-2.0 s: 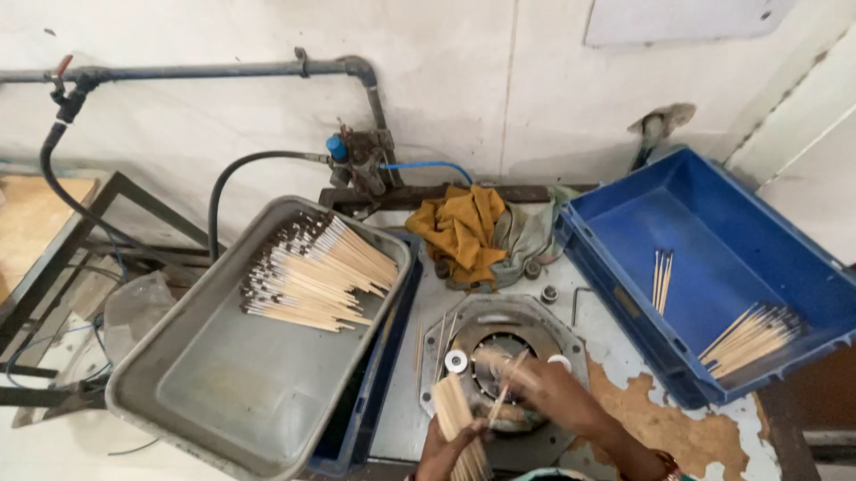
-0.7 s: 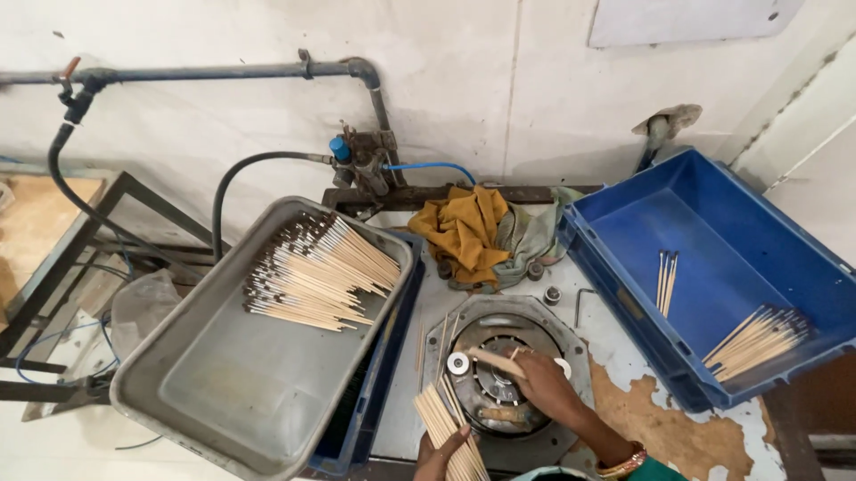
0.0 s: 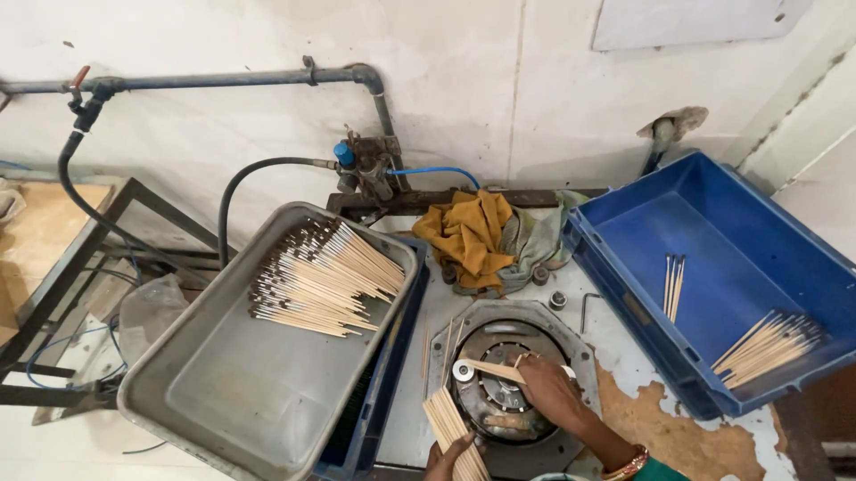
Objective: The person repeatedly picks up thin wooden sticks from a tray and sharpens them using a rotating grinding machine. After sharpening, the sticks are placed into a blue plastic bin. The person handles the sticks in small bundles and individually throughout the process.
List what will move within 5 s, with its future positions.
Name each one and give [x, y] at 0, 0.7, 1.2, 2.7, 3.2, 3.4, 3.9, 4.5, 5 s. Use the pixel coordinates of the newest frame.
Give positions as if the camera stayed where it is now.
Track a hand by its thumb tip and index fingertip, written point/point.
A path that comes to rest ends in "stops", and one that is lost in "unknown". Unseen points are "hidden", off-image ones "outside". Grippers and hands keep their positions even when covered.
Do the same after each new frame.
small bundle of wooden sticks: [511, 374] [514, 370] [513, 404] [508, 395] [512, 375] [513, 372] [517, 369] [511, 397] [513, 374]
left hand: [469, 432]/[467, 427] [463, 420]/[454, 413] [490, 429]/[486, 409] [487, 436]/[477, 415] [470, 435]/[467, 431] [477, 438]/[473, 428] [472, 420]/[470, 416] [490, 430]/[482, 412] [472, 431]/[467, 423]
right hand: [524, 377]/[513, 367] [526, 373]/[517, 362] [503, 416]/[509, 410] [500, 406]/[494, 380] [518, 377]/[512, 363] [519, 380]/[513, 361] [532, 378]/[522, 364] [507, 413]/[507, 400] [522, 382]/[508, 359]

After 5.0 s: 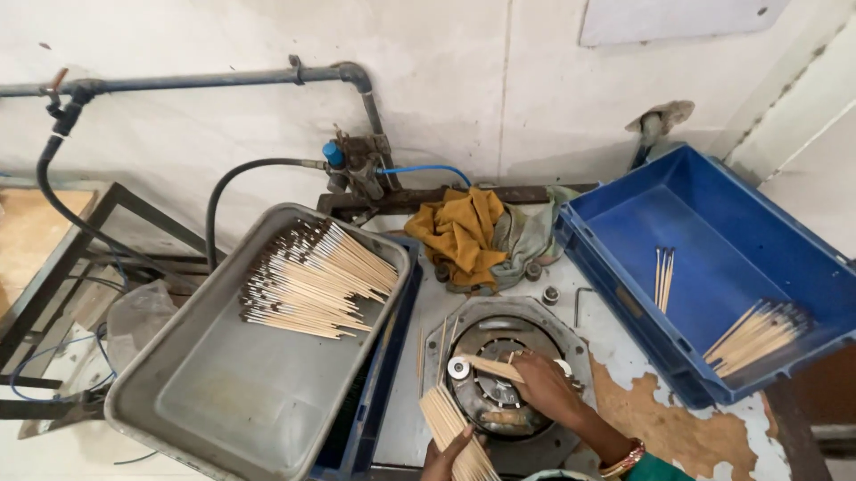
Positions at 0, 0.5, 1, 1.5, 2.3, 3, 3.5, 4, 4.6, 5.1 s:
small bundle of wooden sticks: [508, 371] [509, 364] [498, 394] [508, 374] [508, 370] [509, 365] [492, 400] [505, 371] [512, 357] [502, 382]
left hand: [468, 429]/[464, 422] [469, 419]/[464, 413] [479, 430]/[470, 415] [464, 431]/[459, 424] [465, 429]/[454, 417] [470, 425]/[468, 421] [484, 436]/[472, 408] [471, 433]/[464, 430] [471, 421]/[469, 414] [483, 439]/[474, 420]
right hand: [518, 378]/[503, 356] [522, 366]/[506, 349] [492, 407]/[491, 380] [521, 381]/[506, 356] [518, 378]/[506, 359] [524, 377]/[518, 368] [481, 413]/[482, 391] [509, 369]/[506, 360] [523, 363]/[513, 345] [501, 396]/[498, 366]

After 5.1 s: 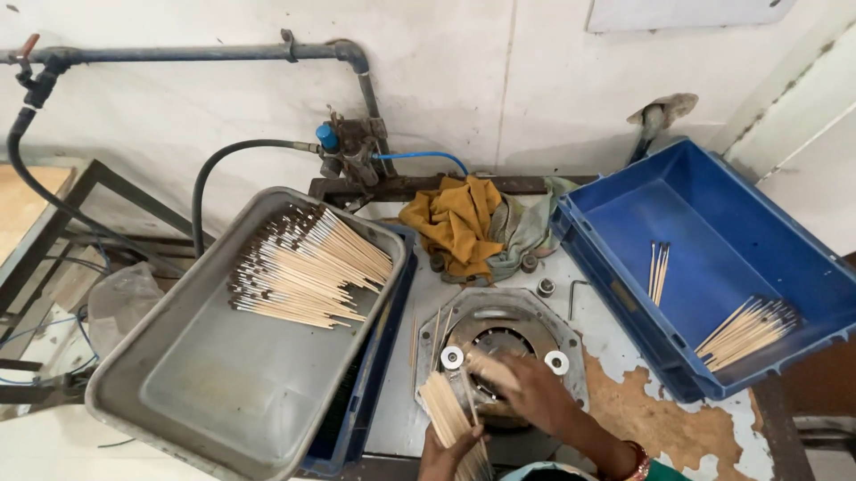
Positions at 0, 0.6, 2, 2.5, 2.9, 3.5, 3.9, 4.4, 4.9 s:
large bundle of wooden sticks: [452, 422] [451, 429] [450, 420] [442, 432] [438, 427] [271, 332] [289, 285] [262, 320] [238, 350]
small bundle of wooden sticks: [502, 374] [504, 361] [508, 347] [501, 358] [740, 293] [707, 311] [720, 327] stops
left hand: [480, 430]/[471, 410] [466, 426]/[461, 416] [466, 413]/[457, 394] [455, 415]/[454, 409] [460, 424]/[451, 398] [276, 321]/[284, 291] [303, 283]/[312, 264] [299, 322]/[299, 309] [281, 349]/[268, 316]
right hand: [500, 388]/[498, 358] [510, 368]/[504, 355] [522, 364]/[518, 350] [510, 368]/[502, 342] [741, 296]/[720, 276] [689, 330]/[692, 310] [707, 324]/[723, 328] [707, 326]/[723, 334] [712, 331]/[725, 336]

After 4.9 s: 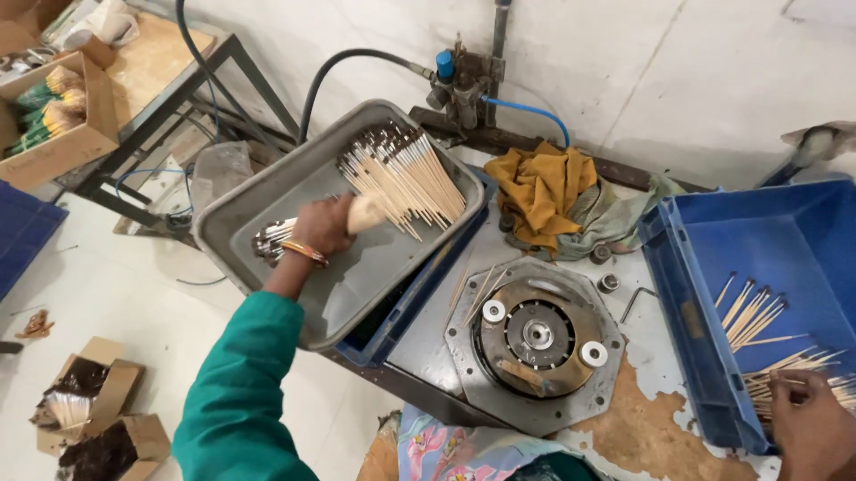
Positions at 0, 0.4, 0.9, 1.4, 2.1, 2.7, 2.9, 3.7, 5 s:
large bundle of wooden sticks: [321, 226] [318, 258] [293, 245] [486, 410] [486, 396] [453, 394] stops
small bundle of wooden sticks: hidden hidden hidden hidden [519, 373] [550, 330] [551, 326] stops
left hand: [355, 239]/[353, 206] [346, 252]/[329, 237] [284, 217]/[283, 216] [496, 380]/[500, 354] [506, 380]/[501, 348] [467, 373]/[460, 348] [475, 378]/[470, 354] [467, 372]/[468, 355] [466, 365]/[467, 356]
right hand: [777, 382]/[790, 392] [768, 375]/[780, 385] [758, 367]/[770, 367] [473, 347]/[471, 340] [514, 370]/[523, 360] [548, 335]/[549, 324] [544, 327]/[539, 323] [550, 341]/[551, 331] [558, 337]/[556, 327]

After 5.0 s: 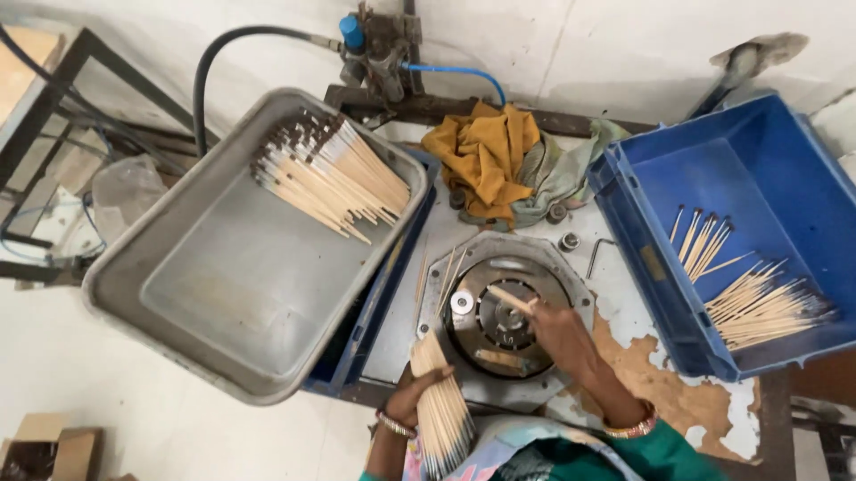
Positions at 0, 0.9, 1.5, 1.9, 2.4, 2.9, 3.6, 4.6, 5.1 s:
large bundle of wooden sticks: [440, 404] [441, 401] [455, 396] [438, 397] [463, 388] [436, 396] [434, 392] [445, 387] [454, 387]
small bundle of wooden sticks: [518, 303] [515, 307] [523, 339] [511, 311] [510, 354] [511, 310] stops
left hand: [445, 370]/[444, 357] [448, 377]/[440, 355] [476, 375]/[471, 346] [447, 377]/[440, 357] [484, 378]/[481, 349] [448, 378]/[432, 360] [448, 379]/[437, 359] [454, 371]/[440, 351] [462, 371]/[453, 352]
right hand: [532, 318]/[529, 307] [527, 324]/[523, 303] [532, 349]/[516, 328] [523, 318]/[517, 306] [522, 363]/[513, 350] [524, 317]/[513, 299] [525, 318]/[525, 304] [520, 325]/[514, 303] [532, 319]/[522, 302]

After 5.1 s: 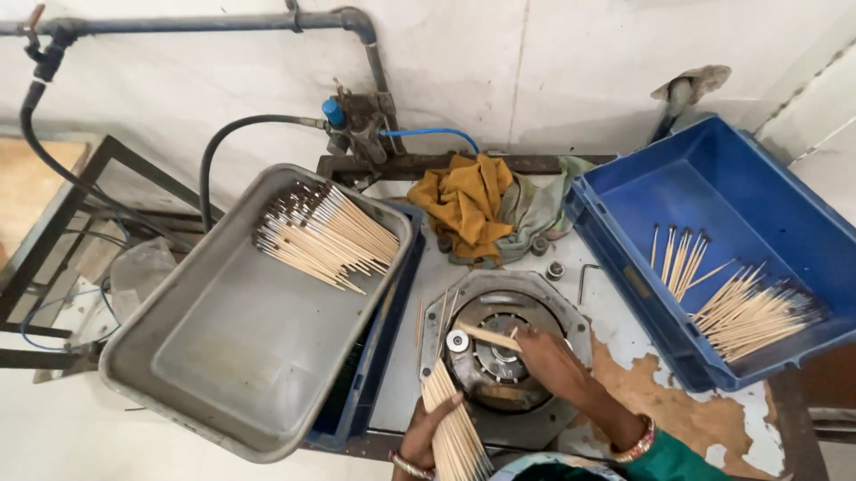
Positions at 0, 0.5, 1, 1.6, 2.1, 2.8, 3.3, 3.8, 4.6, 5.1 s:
small bundle of wooden sticks: [499, 339] [485, 385] [498, 343] [502, 343] [488, 383] [484, 370] [497, 341] [515, 342] [513, 345] [502, 345]
left hand: [459, 405]/[451, 387] [481, 406]/[477, 375] [462, 411]/[450, 391] [470, 411]/[461, 392] [484, 411]/[479, 381] [479, 409]/[471, 379] [466, 416]/[455, 391] [477, 409]/[474, 379] [482, 401]/[471, 372] [468, 404]/[452, 378]
right hand: [522, 347]/[511, 331] [486, 398]/[495, 391] [515, 346]/[502, 334] [527, 346]/[511, 326] [498, 396]/[502, 382] [490, 388]/[484, 356] [519, 344]/[512, 331] [519, 363]/[527, 358] [513, 365]/[519, 358] [505, 355]/[503, 325]

